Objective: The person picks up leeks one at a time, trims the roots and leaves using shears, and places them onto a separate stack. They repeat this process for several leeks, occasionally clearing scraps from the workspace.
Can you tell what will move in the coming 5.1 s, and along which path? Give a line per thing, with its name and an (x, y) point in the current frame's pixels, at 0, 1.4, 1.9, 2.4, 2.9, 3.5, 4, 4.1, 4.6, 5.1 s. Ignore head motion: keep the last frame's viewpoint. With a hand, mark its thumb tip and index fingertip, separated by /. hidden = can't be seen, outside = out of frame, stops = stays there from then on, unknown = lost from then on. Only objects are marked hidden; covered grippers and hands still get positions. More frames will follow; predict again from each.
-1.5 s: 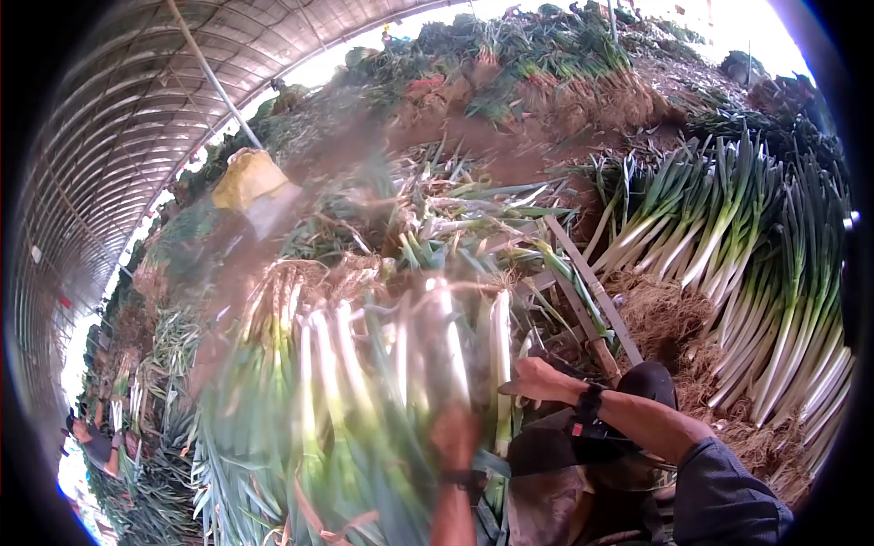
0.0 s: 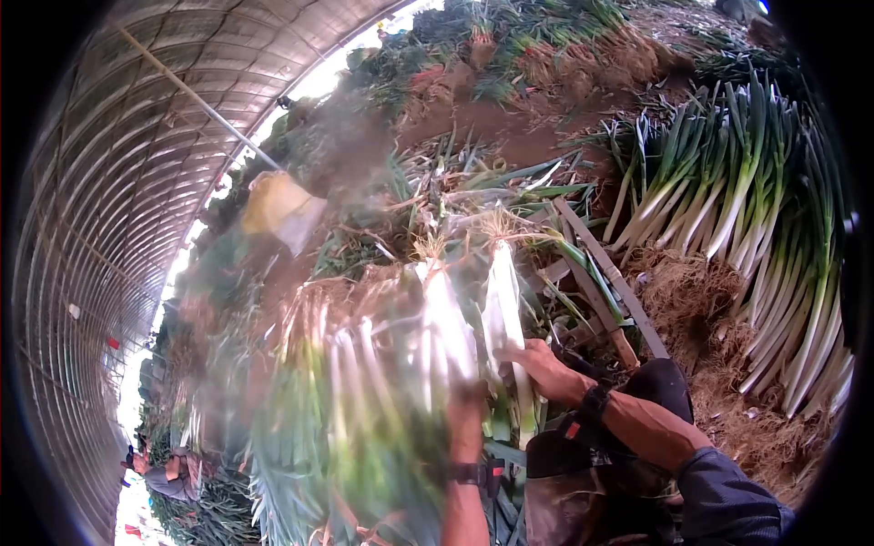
bunch of leeks with roots: (509, 341) (491, 362) (491, 369) (492, 363) (492, 368) (487, 377) (488, 373) (486, 374) (486, 375) (476, 378)
left hand: (477, 385)/(481, 384) (435, 404)/(416, 394) (374, 415)/(359, 414) (435, 422)/(418, 409) (473, 439)/(466, 426) (346, 426)/(333, 423) (403, 429)/(392, 423) (428, 428)/(414, 418) (499, 417)/(475, 389) (508, 407)/(497, 395)
right hand: (505, 350)/(502, 366) (488, 390)/(471, 379) (502, 392)/(473, 384) (486, 385)/(467, 377) (500, 386)/(476, 379) (496, 394)/(477, 381) (487, 387)/(471, 380) (485, 383)/(468, 380) (489, 385)/(470, 378) (486, 397)/(470, 385)

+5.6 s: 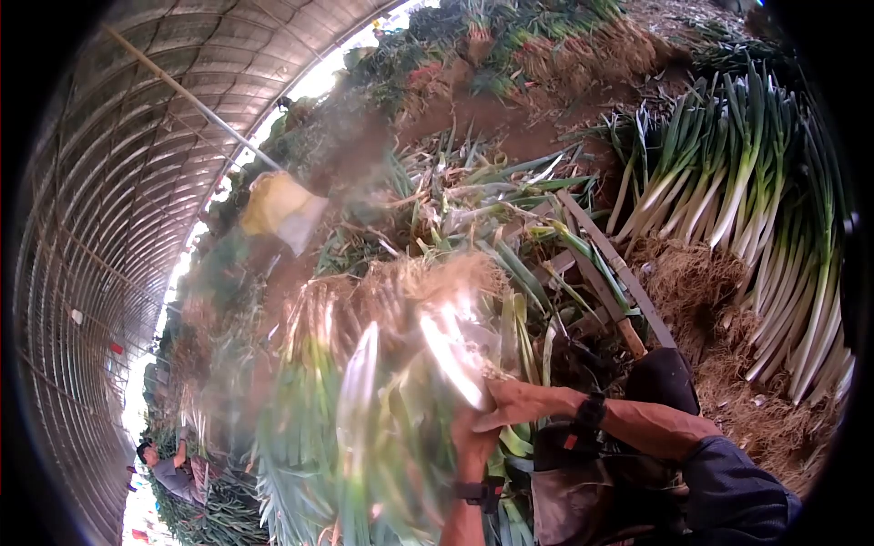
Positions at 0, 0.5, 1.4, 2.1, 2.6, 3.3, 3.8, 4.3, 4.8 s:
bunch of leeks with roots: (467, 385) (460, 394) (464, 414) (444, 438) (436, 460) (431, 482) (430, 489) (444, 488) (459, 485)
handful of peeled leek skins: hidden hidden (470, 350) (521, 238) (449, 267) (480, 337) (449, 268) (496, 306) hidden
left hand: (501, 408)/(486, 406) (497, 416)/(468, 404) (503, 438)/(468, 431) (482, 458)/(468, 451) (479, 483)/(471, 479) (467, 497)/(456, 488) (469, 503)/(462, 497) (475, 502)/(465, 493) (482, 498)/(479, 489)
right hand: (484, 410)/(467, 383) (484, 395)/(467, 356) (488, 365)/(471, 328) (507, 285)/(518, 292) (472, 306)/(476, 295) (499, 343)/(490, 332) (447, 279)/(451, 271) (496, 344)/(490, 338) (466, 372)/(460, 366)

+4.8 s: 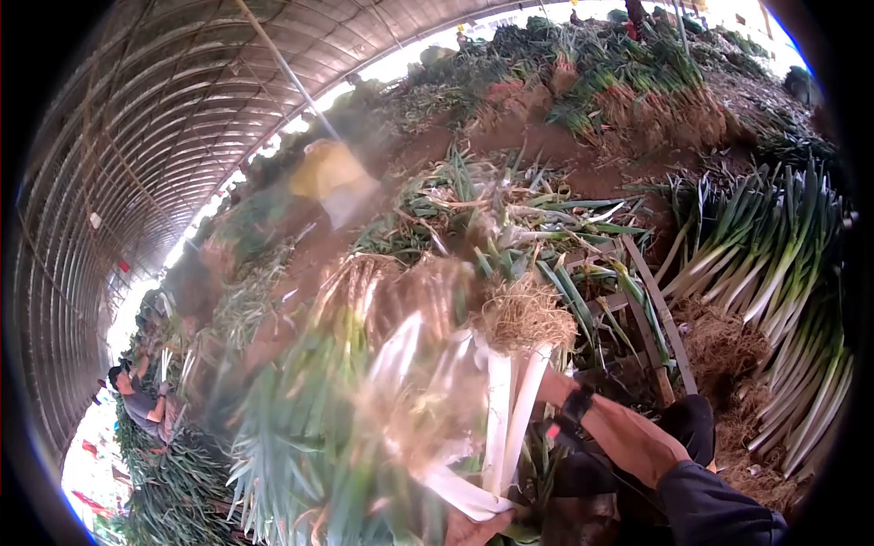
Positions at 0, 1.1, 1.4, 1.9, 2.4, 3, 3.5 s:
bunch of leeks with roots: (483, 494) (451, 493) (451, 496) (399, 519) (258, 497) (129, 429) (118, 411)
left hand: (505, 511)/(503, 501) (481, 512)/(466, 495) (485, 509)/(466, 493) (428, 528)/(390, 501) (277, 504)/(253, 470) (131, 425)/(135, 400) (110, 404)/(122, 388)
right hand: (513, 383)/(507, 375) (554, 187)/(547, 175) (538, 386)/(531, 367) (521, 516)/(483, 500) outside/(444, 538) (467, 524)/(460, 481) (584, 387)/(576, 383)

